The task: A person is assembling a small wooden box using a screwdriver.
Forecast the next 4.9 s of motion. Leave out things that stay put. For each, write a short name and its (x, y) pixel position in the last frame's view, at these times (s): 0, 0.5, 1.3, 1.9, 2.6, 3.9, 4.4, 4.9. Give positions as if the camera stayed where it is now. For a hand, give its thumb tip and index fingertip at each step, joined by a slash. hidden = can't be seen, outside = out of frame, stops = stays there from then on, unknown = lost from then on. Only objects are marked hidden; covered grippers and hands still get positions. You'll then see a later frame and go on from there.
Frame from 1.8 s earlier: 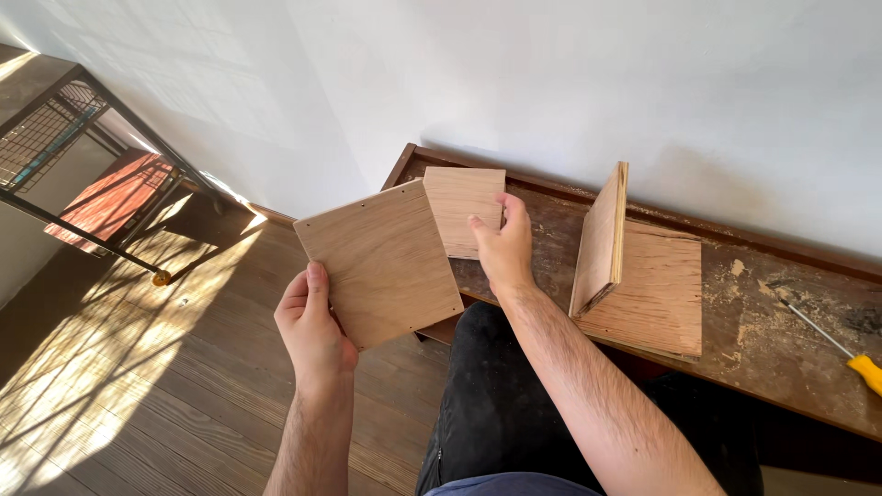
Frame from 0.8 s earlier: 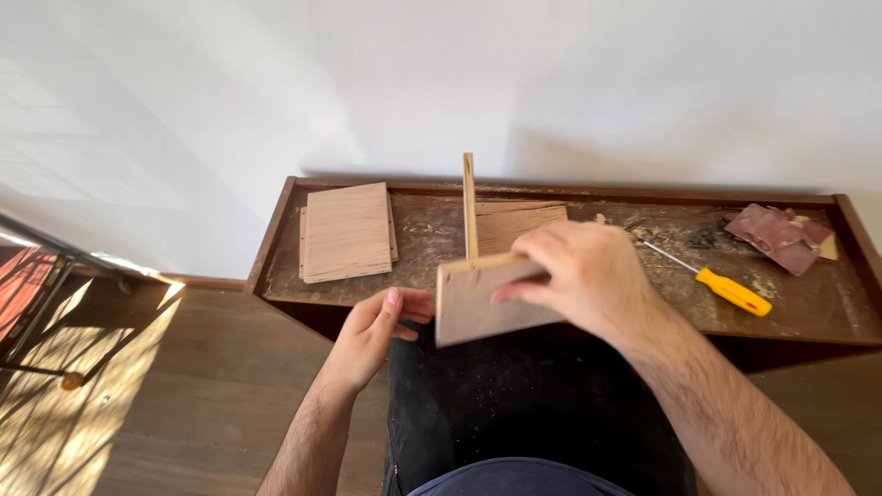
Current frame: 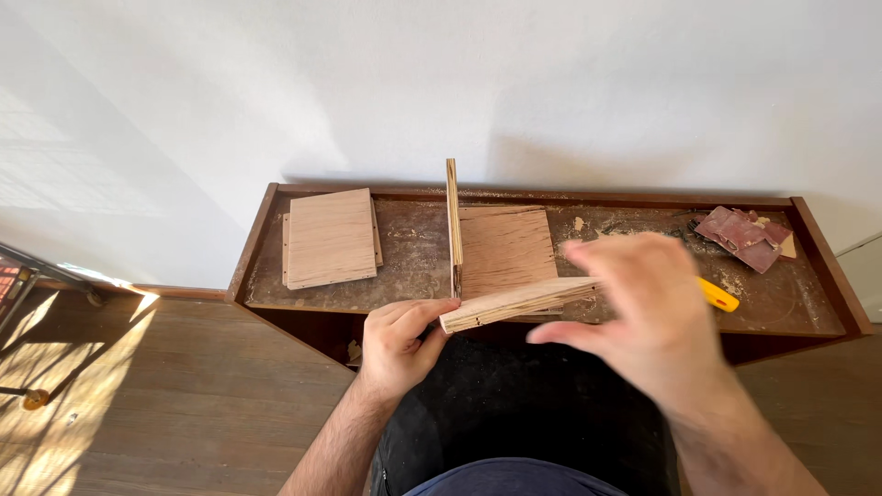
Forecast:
plywood panel with drilled holes: (521, 303) (539, 298) (554, 279) (525, 265) (511, 258) (515, 292) (502, 283) (503, 282)
left hand: (441, 317)/(455, 306) (493, 334)/(482, 320) (421, 289)/(423, 308) (467, 259)/(466, 230) (462, 263)/(466, 238) (447, 255)/(462, 234) (462, 285)/(461, 237) (464, 283)/(462, 237)
right hand: (531, 344)/(572, 254) (598, 349)/(567, 288) (558, 248)/(554, 238) (502, 235)/(518, 222) (486, 231)/(504, 217) (504, 286)/(538, 264) (485, 279)/(520, 269) (490, 277)/(523, 267)

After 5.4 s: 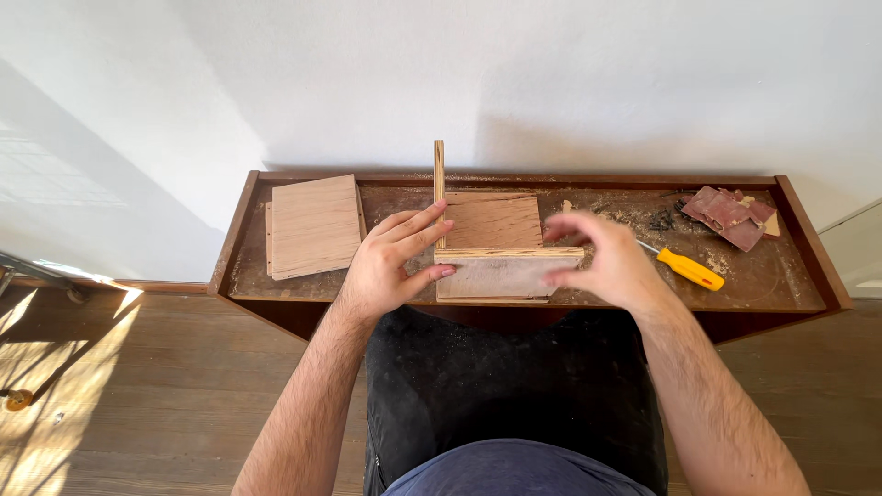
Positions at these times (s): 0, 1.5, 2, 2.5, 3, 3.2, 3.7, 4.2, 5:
plywood panel with drilled holes: (504, 271) (512, 271) (509, 272) (512, 279) (529, 283) (541, 261) (512, 163) (488, 189) (484, 199)
L-shaped plywood box assembly: (475, 223) (475, 223) (484, 219) (482, 219) (482, 224) (483, 214) (518, 268) (511, 278) (525, 260)
left hand: (456, 269)/(454, 224) (475, 284)/(495, 233) (487, 282)/(468, 258) (490, 288)/(469, 263) (508, 291)/(484, 277) (520, 265)/(491, 253) (465, 156)/(452, 176) (463, 173)/(457, 197) (450, 182)/(453, 205)
right hand: (538, 285)/(547, 230) (525, 337)/(546, 357) (502, 325)/(483, 307) (496, 327)/(479, 307) (495, 327)/(482, 312) (496, 330)/(513, 291) (523, 277)/(579, 231) (524, 279)/(557, 239) (525, 288)/(556, 224)

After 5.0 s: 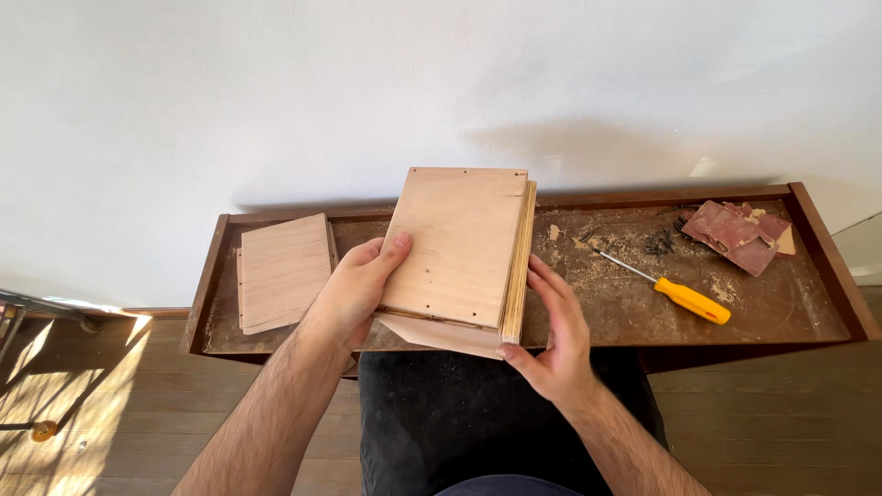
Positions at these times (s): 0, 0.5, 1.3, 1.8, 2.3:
L-shaped plywood box assembly: (499, 314) (507, 300) stops
left hand: (413, 233)/(422, 251) (400, 238)/(416, 258) (400, 238)/(417, 256) (398, 238)/(415, 254) (392, 234)/(411, 248)

